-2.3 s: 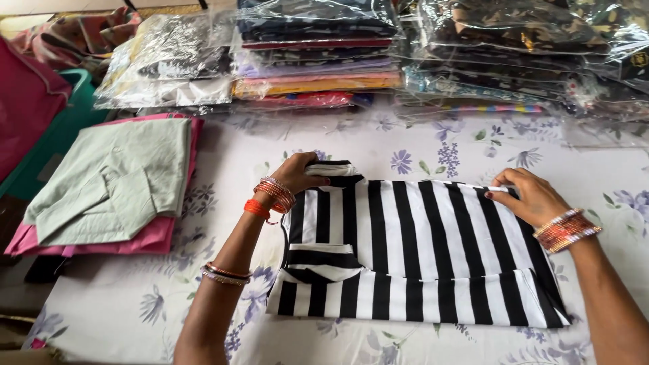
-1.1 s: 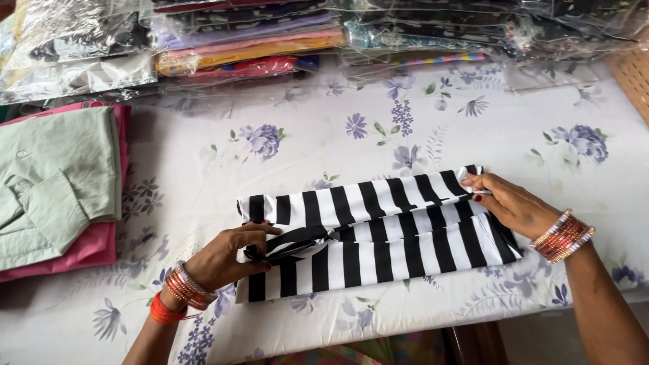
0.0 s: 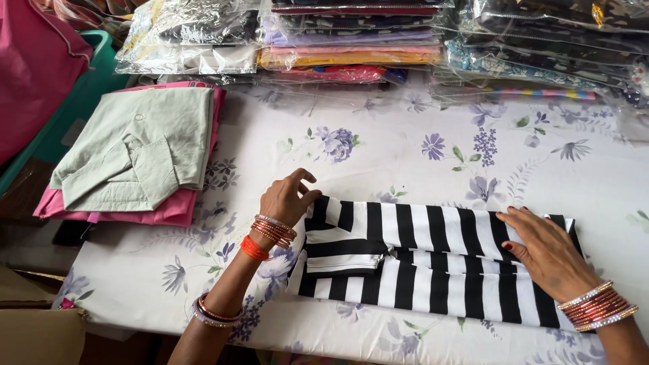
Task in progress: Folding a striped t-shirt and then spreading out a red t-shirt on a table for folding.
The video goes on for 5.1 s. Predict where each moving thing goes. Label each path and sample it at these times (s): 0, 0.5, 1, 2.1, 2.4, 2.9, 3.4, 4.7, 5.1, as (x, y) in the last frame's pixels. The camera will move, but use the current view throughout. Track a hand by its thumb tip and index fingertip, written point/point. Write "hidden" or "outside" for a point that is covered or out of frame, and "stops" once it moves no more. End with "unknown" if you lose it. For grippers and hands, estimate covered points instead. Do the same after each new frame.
black and white striped t-shirt: (434, 260) (430, 259) (432, 258) (439, 258) (445, 257) (429, 246) (435, 249) (401, 249) (364, 243)
left hand: (318, 190)/(308, 181) (318, 193)/(315, 183) (380, 260)/(383, 210) (355, 251)/(342, 196) (377, 250)/(362, 193) (418, 258)/(422, 206) (423, 247)/(416, 197) (362, 224)/(378, 204) (223, 236)/(242, 208)
right hand: (505, 247)/(502, 215) (505, 247)/(500, 214) (506, 250)/(516, 204) (543, 256)/(553, 214) (550, 252)/(588, 207) (556, 247)/(591, 260) (561, 246)/(584, 252) (455, 208)/(476, 169) (357, 220)/(370, 183)

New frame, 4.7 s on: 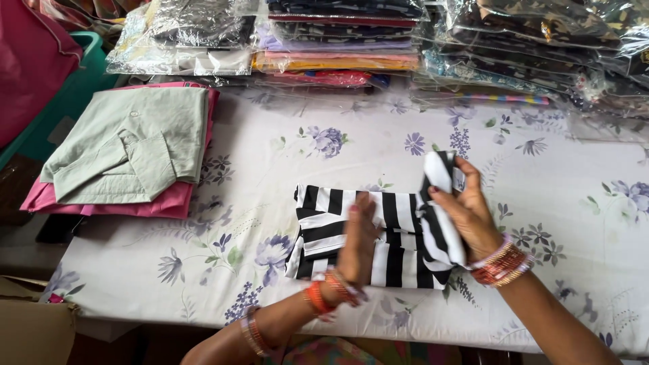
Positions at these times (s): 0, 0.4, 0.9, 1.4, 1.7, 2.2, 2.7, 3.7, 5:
black and white striped t-shirt: (387, 233) (352, 229) (345, 230) (344, 228) (344, 228) (348, 232) (367, 228) (383, 232) (378, 231)
left hand: (351, 210)/(365, 194) (219, 221)/(235, 197) (188, 230)/(209, 207) (189, 227)/(210, 205) (268, 235)/(264, 211) (394, 286)/(395, 279) (423, 272)/(417, 269) (353, 276)/(352, 267) (377, 231)/(349, 184)
right hand: (435, 193)/(452, 159) (346, 208)/(358, 174) (318, 219)/(323, 188) (320, 227)/(317, 202) (410, 178)/(403, 166) (405, 198)/(403, 188) (423, 184)/(421, 180) (455, 277)/(456, 266) (395, 243)/(398, 193)

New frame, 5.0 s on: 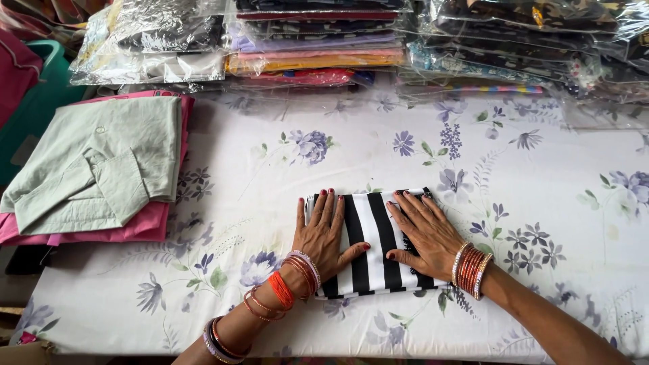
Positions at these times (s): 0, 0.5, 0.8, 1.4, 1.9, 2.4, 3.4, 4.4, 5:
black and white striped t-shirt: (371, 243) (380, 246) (382, 242) (380, 240) (374, 242) (373, 238) (379, 183) (121, 160) (141, 155)
left hand: (370, 246)/(338, 197) (393, 267)/(374, 207) (393, 265)/(375, 203) (398, 298)/(385, 218) (333, 310)/(342, 279) (326, 281)/(347, 264) (297, 190)/(311, 185) (34, 202)/(5, 190) (51, 195)/outside
right hand: (390, 257)/(390, 203) (402, 239)/(405, 189) (404, 236)/(408, 186) (408, 287)/(404, 227) (410, 289)/(403, 230) (410, 310)/(404, 237) (430, 193)/(422, 173) (83, 101)/(84, 101) (85, 88)/(72, 63)

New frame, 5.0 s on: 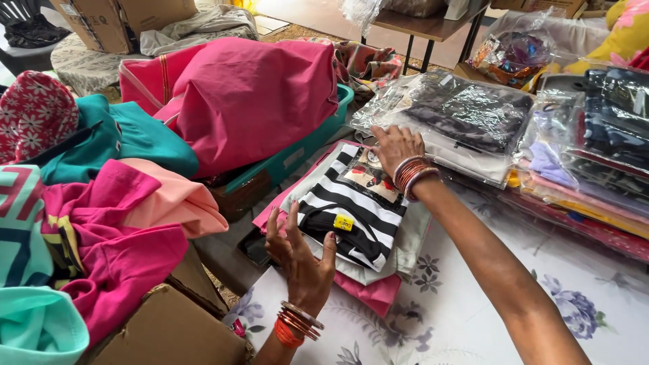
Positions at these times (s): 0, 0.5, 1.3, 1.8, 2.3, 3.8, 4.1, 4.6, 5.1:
black and white striped t-shirt: (353, 206) (344, 207) (354, 199) (336, 195) stops
left hand: (330, 236)/(292, 204) (369, 258)/(357, 224) (364, 258)/(352, 224) (221, 270)/(234, 246) outside outside outside outside (564, 339)/(585, 338)
right hand: (372, 149)/(374, 128) (349, 174)/(346, 157) outside/(430, 331) outside/(473, 352) outside/(472, 357) outside outside outside outside

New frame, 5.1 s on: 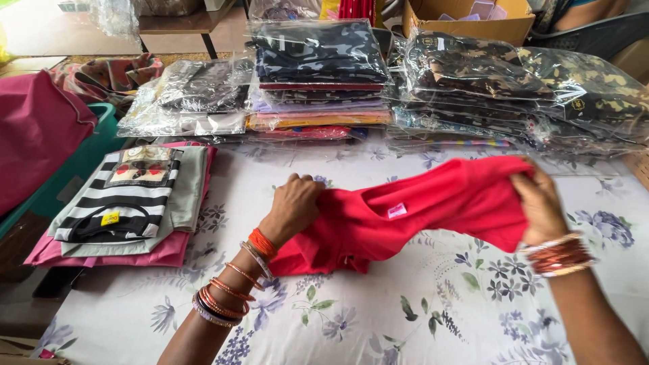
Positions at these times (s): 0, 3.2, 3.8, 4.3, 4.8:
red t-shirt: (390, 218) (402, 277) (408, 272) (404, 255) (407, 250)
right hand: (514, 174)/(511, 160) (648, 350)/(584, 310) (509, 193)/(513, 182) (506, 167)/(518, 161) (508, 156)/(525, 148)

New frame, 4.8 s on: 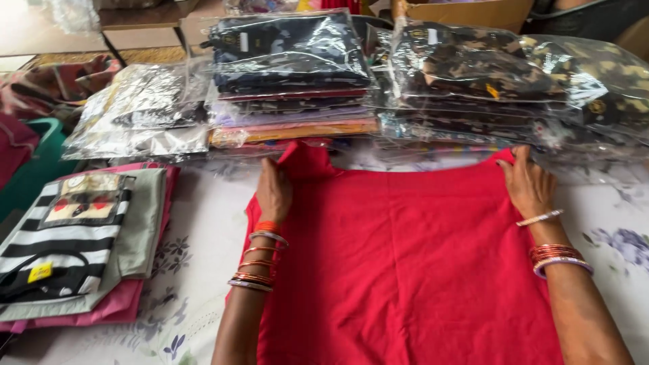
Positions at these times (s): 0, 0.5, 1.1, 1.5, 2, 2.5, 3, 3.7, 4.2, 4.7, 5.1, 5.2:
red t-shirt: (396, 269) (390, 261) (395, 264) (389, 261) (380, 262) (390, 267) (394, 287) (397, 310) (395, 295) (402, 294) (398, 288) (399, 287)
left hand: (281, 170)/(273, 164) (231, 171)/(235, 162) (285, 210)/(274, 183) (274, 204)/(266, 181) (282, 361)/(280, 345) outside/(266, 364) outside (311, 335)/(307, 295) (272, 356)/(251, 306) (364, 321)/(351, 270) (273, 274)/(255, 239) (274, 272)/(256, 237)
right hand: (501, 160)/(520, 151) (513, 170)/(521, 168) (471, 215)/(476, 185) (518, 201)/(532, 177) outside/(545, 309) outside outside (522, 351)/(516, 301) (540, 361)/(547, 309) (410, 343)/(409, 285) (511, 257)/(520, 223) (508, 254)/(519, 221)

